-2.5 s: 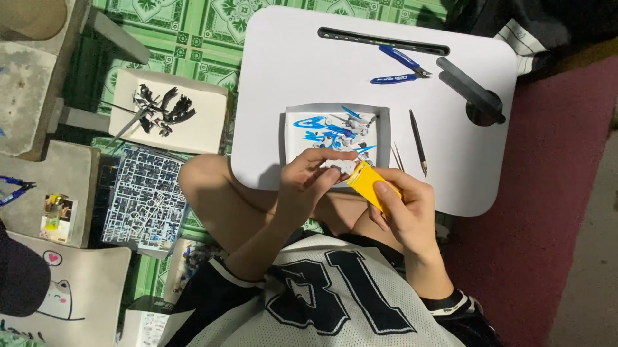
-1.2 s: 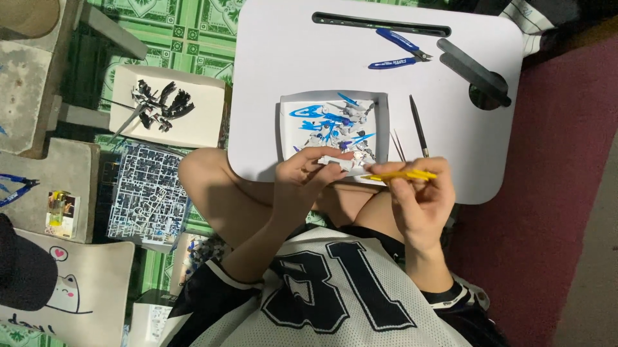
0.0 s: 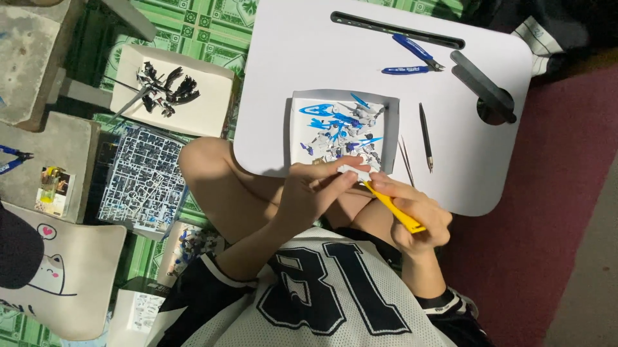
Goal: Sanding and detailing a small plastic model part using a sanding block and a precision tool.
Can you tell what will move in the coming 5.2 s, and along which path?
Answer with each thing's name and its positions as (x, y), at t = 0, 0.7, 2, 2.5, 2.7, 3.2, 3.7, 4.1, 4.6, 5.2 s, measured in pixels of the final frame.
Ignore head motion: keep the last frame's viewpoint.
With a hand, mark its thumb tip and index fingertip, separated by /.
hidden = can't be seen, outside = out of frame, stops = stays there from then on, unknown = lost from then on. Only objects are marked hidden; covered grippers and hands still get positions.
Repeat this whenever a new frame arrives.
yellow flat plastic tool: (396, 209) (386, 212) (378, 217) (411, 206) (407, 214) (396, 215) (391, 215) (389, 214) (421, 201) (405, 212)
small white model part: (354, 173) (356, 174) (356, 177) (355, 173) (354, 175) (354, 178) (354, 178) (355, 177) (358, 186) (361, 190)
left hand: (350, 179)/(359, 165) (353, 177)/(361, 158) (350, 178)/(362, 166) (353, 177)/(358, 156) (351, 177)/(358, 154) (350, 184)/(357, 161) (348, 187)/(358, 170) (347, 180)/(356, 165) (349, 183)/(363, 173) (344, 186)/(360, 181)
right hand: (393, 206)/(398, 206) (383, 227)/(379, 200) (364, 225)/(364, 204) (403, 205)/(409, 199) (402, 210)/(403, 206) (393, 207)/(392, 207) (389, 219)/(386, 207) (388, 212)/(385, 204) (422, 203)/(422, 202) (402, 212)/(400, 207)

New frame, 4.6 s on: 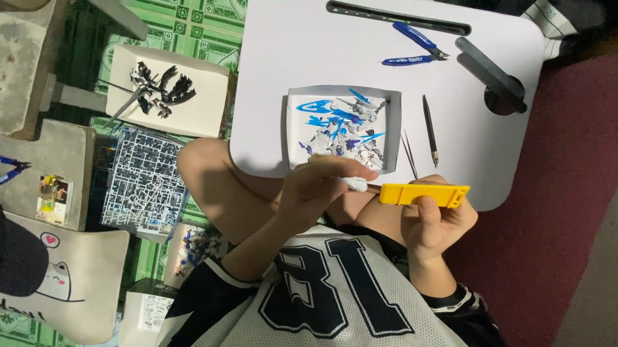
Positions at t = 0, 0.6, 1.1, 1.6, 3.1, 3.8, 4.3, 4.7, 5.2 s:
yellow flat plastic tool: (423, 196) (405, 209) (399, 208) (399, 209) (388, 212) (414, 196) (405, 200) (411, 197) (427, 213)
small white model part: (355, 183) (358, 188) (352, 184) (355, 183) (351, 182) (360, 187) (363, 191) (362, 196) (363, 200)
left hand: (346, 181)/(360, 169) (341, 183)/(357, 178) (348, 183)/(357, 170) (348, 184)/(364, 168) (353, 190)/(363, 157) (353, 187)/(354, 180) (350, 186)/(357, 186) (353, 191)/(358, 193) (352, 203)/(356, 199)
right hand: (424, 198)/(424, 197) (402, 209)/(400, 203) (394, 206)/(390, 201) (395, 208)/(393, 203) (387, 206)/(385, 203) (412, 196)/(416, 189) (395, 216)/(389, 205) (414, 198)/(387, 190) (417, 209)/(409, 199)

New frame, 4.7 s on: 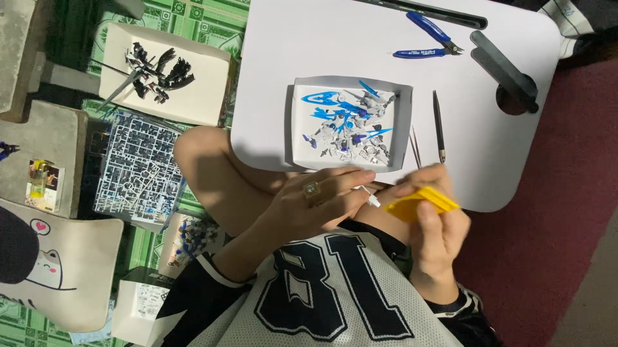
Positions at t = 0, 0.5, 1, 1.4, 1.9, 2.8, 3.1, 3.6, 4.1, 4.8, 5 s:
yellow flat plastic tool: (422, 201) (440, 220) (415, 212) (411, 203) (397, 192) (384, 179) (394, 167) (403, 145) (418, 150) (406, 160) (407, 160)
small white model part: (372, 199) (374, 205) (374, 195) (368, 185) (365, 174) (367, 169) (370, 163) (343, 133) (328, 132) (347, 148) (350, 147)
small white and grey model piece: hidden hidden hidden hidden hidden hidden hidden (380, 136) (397, 135) (382, 151) (383, 148)
left hand: (362, 193)/(367, 196) (361, 206)/(366, 204) (362, 202)/(365, 186) (354, 190)/(361, 177) (356, 181)/(365, 162) (362, 174)/(367, 160) (349, 161)/(360, 149) (332, 137)/(344, 117) (326, 138)/(333, 119) (334, 150)/(348, 128) (340, 154)/(351, 130)
right hand: (426, 202)/(397, 192) (430, 215)/(421, 204) (367, 201)/(373, 186) (363, 189)/(370, 178) (365, 183)/(368, 168) (364, 174)/(359, 158) (374, 167)/(367, 163) (381, 139)/(379, 128) (400, 139)/(397, 132) (395, 146)/(385, 142) (400, 144)/(385, 137)

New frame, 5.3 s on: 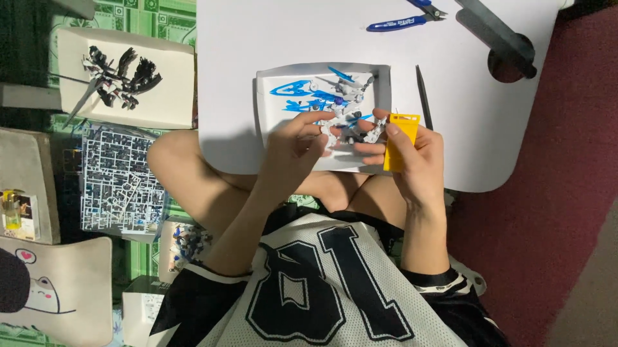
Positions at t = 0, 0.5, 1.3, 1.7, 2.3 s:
yellow flat plastic tool: (401, 143) (389, 153) (386, 156) (384, 149) (361, 163)
small white model part: (328, 132) (328, 154) (329, 151) (319, 142) (330, 151)
small white and grey model piece: (375, 130) (362, 140) (360, 142) (361, 134) (347, 146)
left hand: (321, 139)/(331, 117) (359, 139)/(366, 123) (354, 142)/(357, 132) (342, 137)/(344, 125) (345, 141)/(348, 137)
right hand: (391, 125)/(376, 116) (381, 139)/(365, 125) (361, 151)/(363, 145) (366, 143)/(366, 138) (353, 156)/(350, 148)

